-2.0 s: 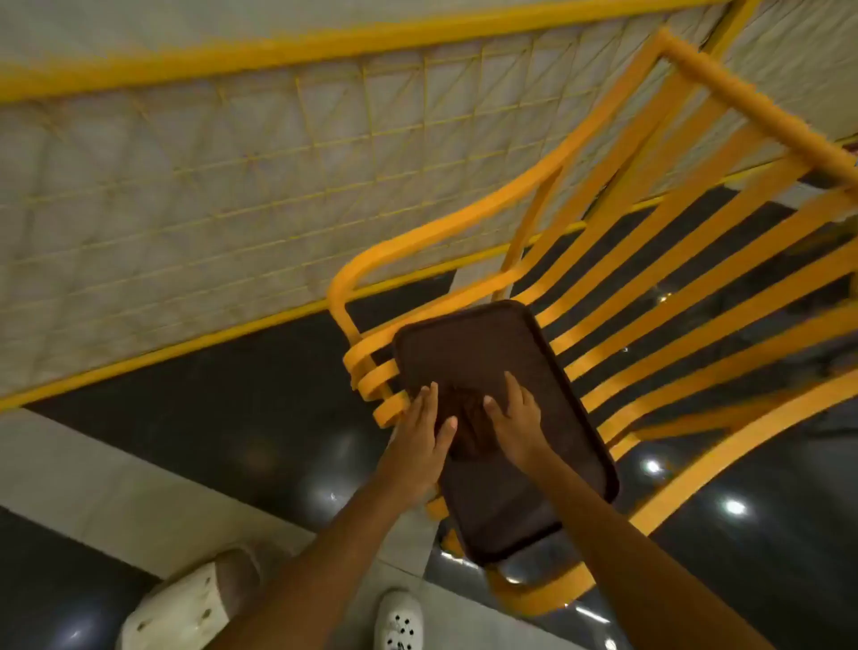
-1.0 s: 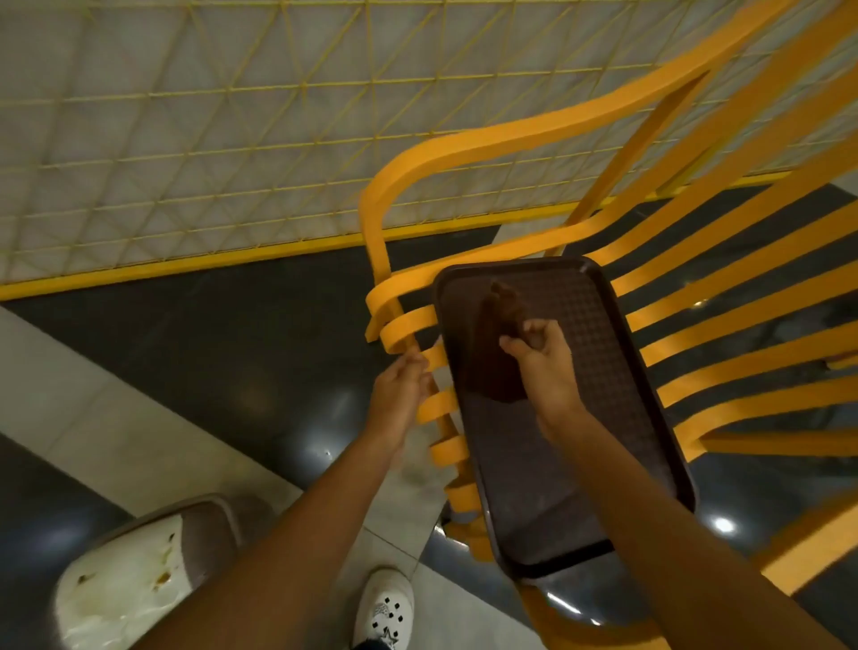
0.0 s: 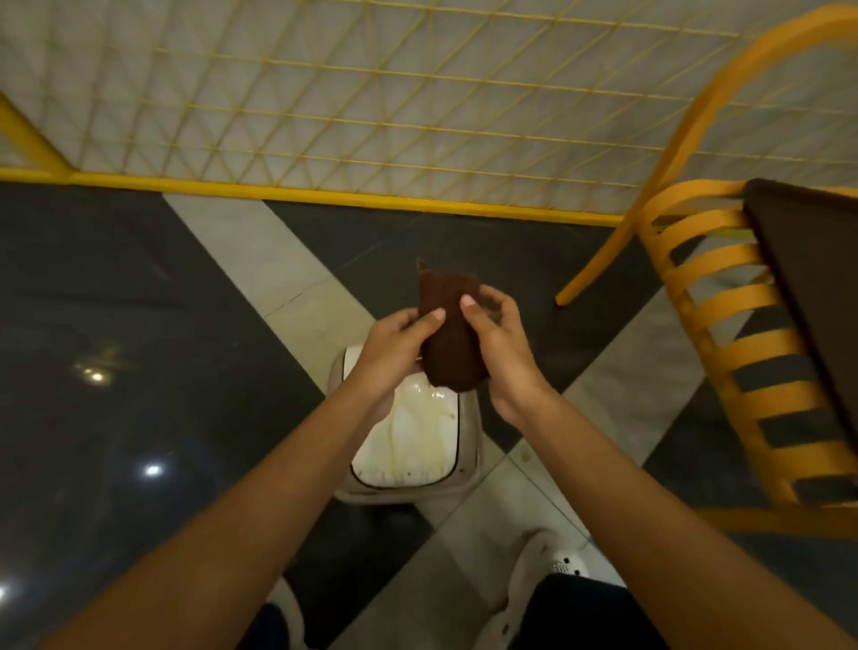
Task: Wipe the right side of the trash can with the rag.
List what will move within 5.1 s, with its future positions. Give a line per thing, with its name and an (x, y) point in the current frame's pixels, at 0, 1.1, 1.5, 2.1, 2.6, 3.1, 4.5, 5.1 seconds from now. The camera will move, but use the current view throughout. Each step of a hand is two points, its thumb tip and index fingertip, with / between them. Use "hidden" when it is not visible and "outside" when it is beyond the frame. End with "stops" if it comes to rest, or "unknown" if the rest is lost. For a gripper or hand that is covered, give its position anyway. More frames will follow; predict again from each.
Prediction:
dark brown rag: (450, 330) (481, 381) (476, 385) (476, 386) (478, 428) (478, 448) (478, 384) (475, 454)
left hand: (441, 311)/(450, 315) (360, 346)/(361, 336) stops
right hand: (461, 296)/(472, 285) (486, 356)/(485, 352) (474, 365)/(473, 360) (475, 364)/(475, 358) (478, 409)/(475, 400) (483, 432)/(482, 422) (471, 355)/(470, 351) (483, 436)/(480, 426)

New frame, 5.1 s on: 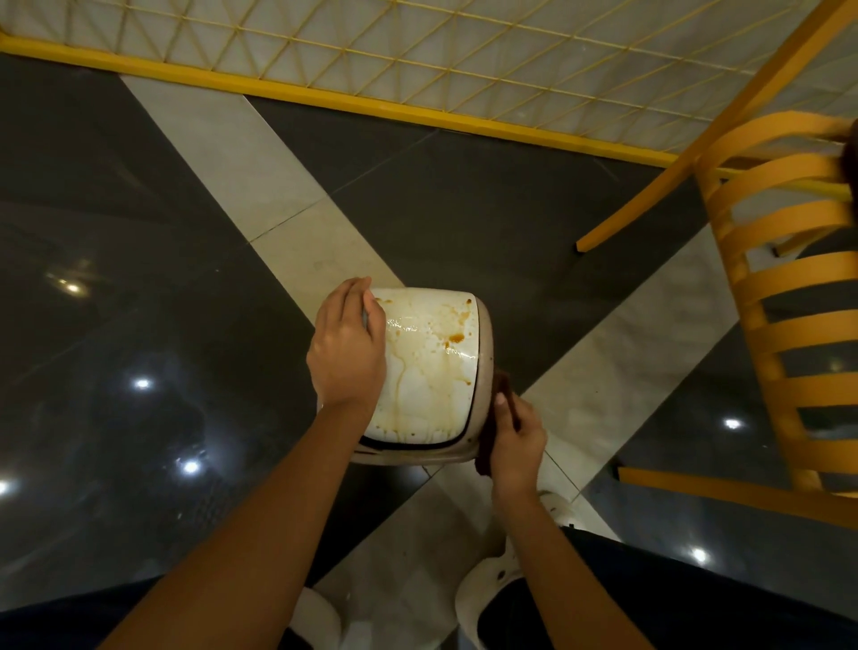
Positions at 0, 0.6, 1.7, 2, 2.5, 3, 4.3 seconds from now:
dark brown rag: (491, 421) (496, 391) (499, 371) (492, 415) (478, 451) (495, 398) (483, 442)
right hand: (499, 399)/(495, 387) (497, 360)/(494, 351) (495, 350)/(492, 340) (496, 391)/(491, 378) (495, 436)/(498, 423) (496, 371)/(492, 359) (496, 423)/(497, 406)

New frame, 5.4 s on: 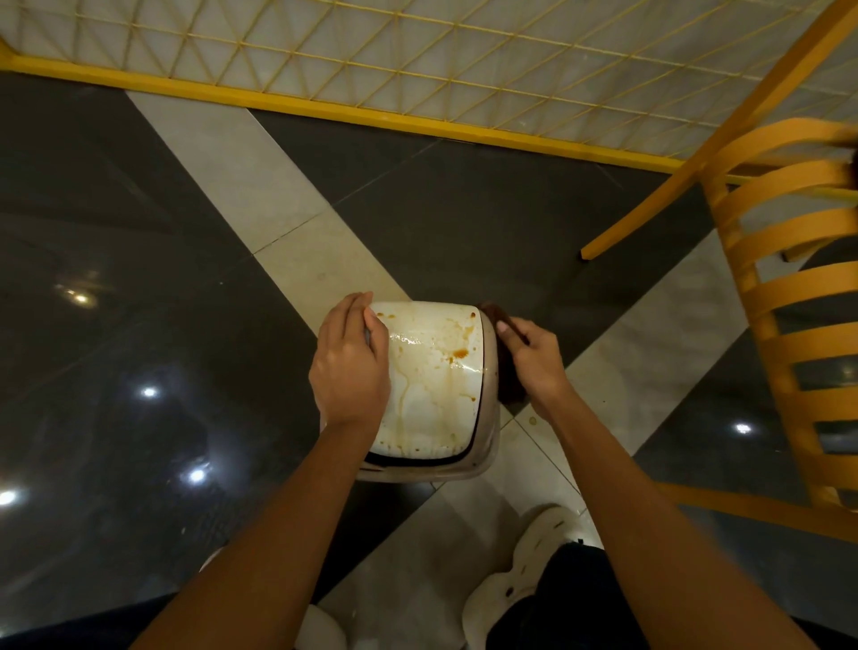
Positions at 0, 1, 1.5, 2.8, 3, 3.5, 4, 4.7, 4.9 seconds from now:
dark brown rag: (505, 357) (503, 352) (502, 369) (505, 363) (502, 350) (504, 368) (506, 393) (500, 414) (493, 380)
right hand: (500, 323)/(491, 319) (499, 317)/(496, 301) (503, 345)/(497, 322) (503, 330)/(494, 310) (498, 318)/(487, 303) (503, 341)/(496, 322) (508, 364)/(504, 342) (506, 399)/(501, 371) (504, 367)/(497, 339)

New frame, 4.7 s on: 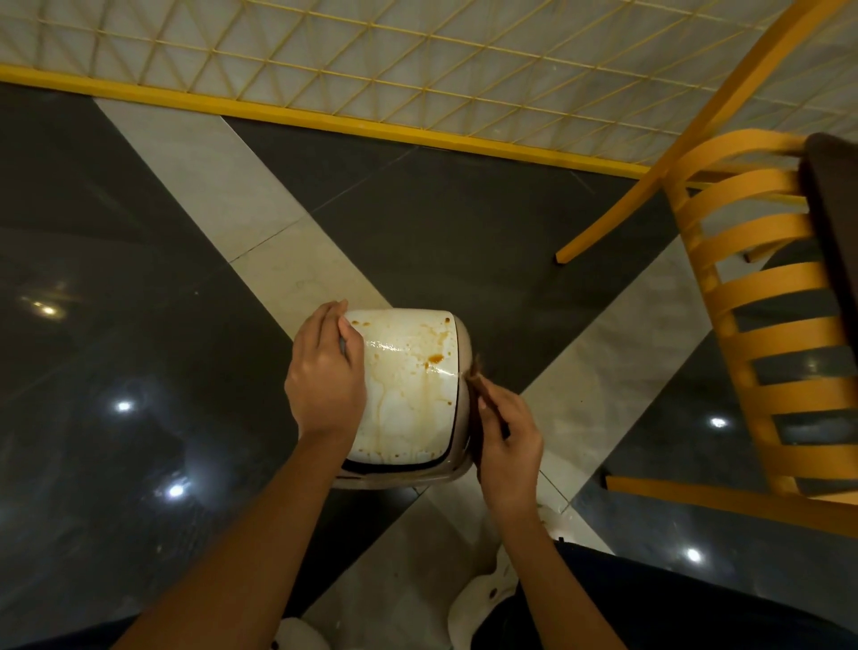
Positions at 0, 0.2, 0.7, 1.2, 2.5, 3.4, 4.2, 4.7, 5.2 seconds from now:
dark brown rag: (476, 418) (470, 385) (467, 408) (478, 369) (479, 356) (481, 394) (475, 420) (470, 435) (461, 471)
right hand: (483, 403)/(477, 376) (480, 371)/(473, 344) (474, 397)/(473, 362) (483, 342)/(476, 320) (473, 324)/(464, 307) (484, 365)/(478, 342) (484, 410)/(480, 381) (481, 427)/(478, 395) (469, 465)/(472, 434)

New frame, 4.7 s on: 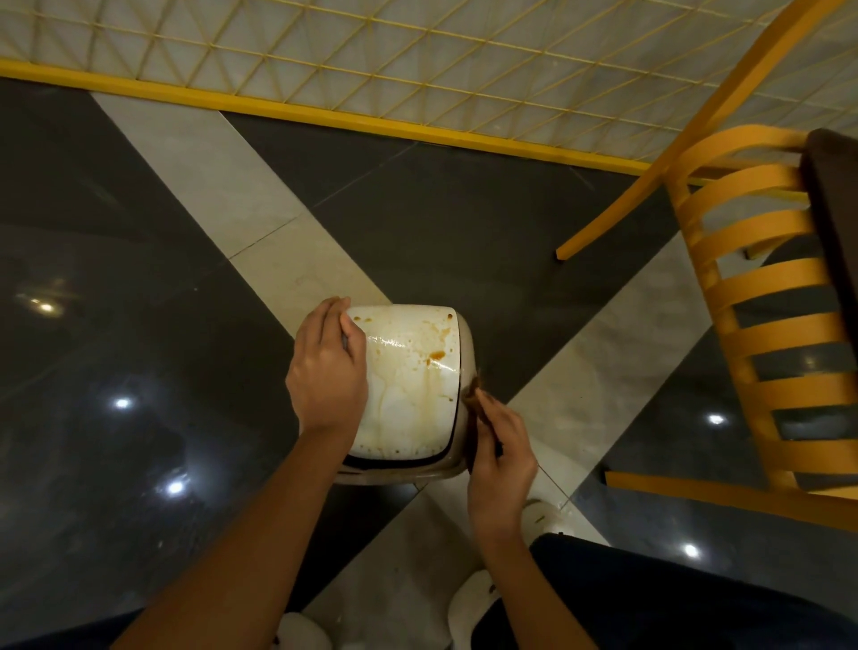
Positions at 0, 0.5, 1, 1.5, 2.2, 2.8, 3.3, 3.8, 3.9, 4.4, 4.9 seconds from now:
dark brown rag: (471, 430) (461, 466) (453, 479) (443, 484) (478, 424) (470, 436) (473, 406) (477, 374) (478, 370) (483, 357) (480, 367)
right hand: (481, 423)/(479, 390) (469, 460)/(472, 429) (467, 467)/(469, 438) (457, 472)/(471, 440) (484, 399)/(478, 373) (479, 430)/(481, 396) (483, 401)/(478, 369) (486, 351)/(477, 329) (486, 344)/(476, 322) (482, 322)/(467, 306) (485, 339)/(471, 317)

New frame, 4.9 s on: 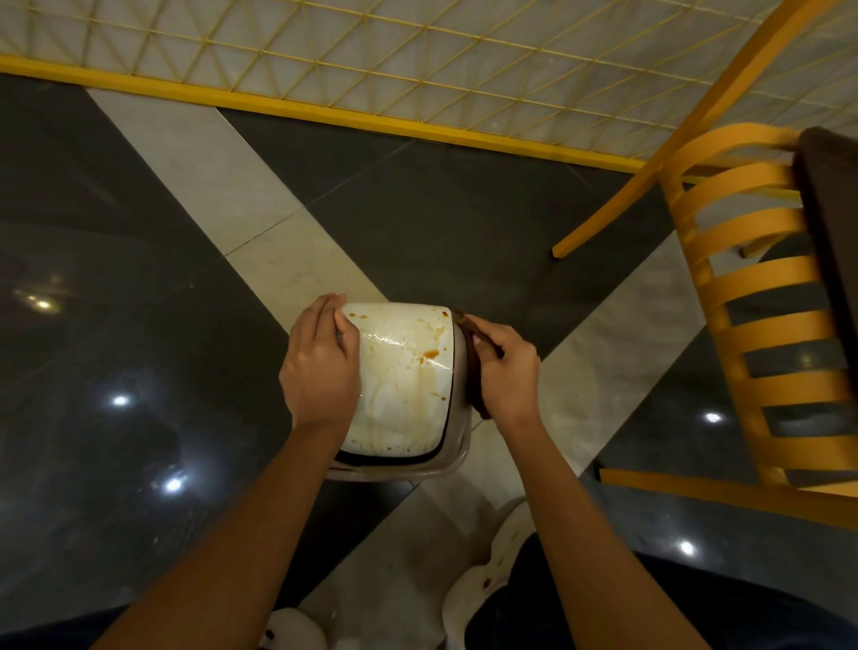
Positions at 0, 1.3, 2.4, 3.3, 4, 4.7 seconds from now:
dark brown rag: (473, 365) (447, 468) (478, 374) (464, 439) (454, 419) (434, 481)
right hand: (478, 337)/(464, 314) (448, 477)/(465, 436) (482, 344)/(472, 323) (475, 420)/(473, 389) (460, 408)/(475, 384) (454, 451)/(470, 435)

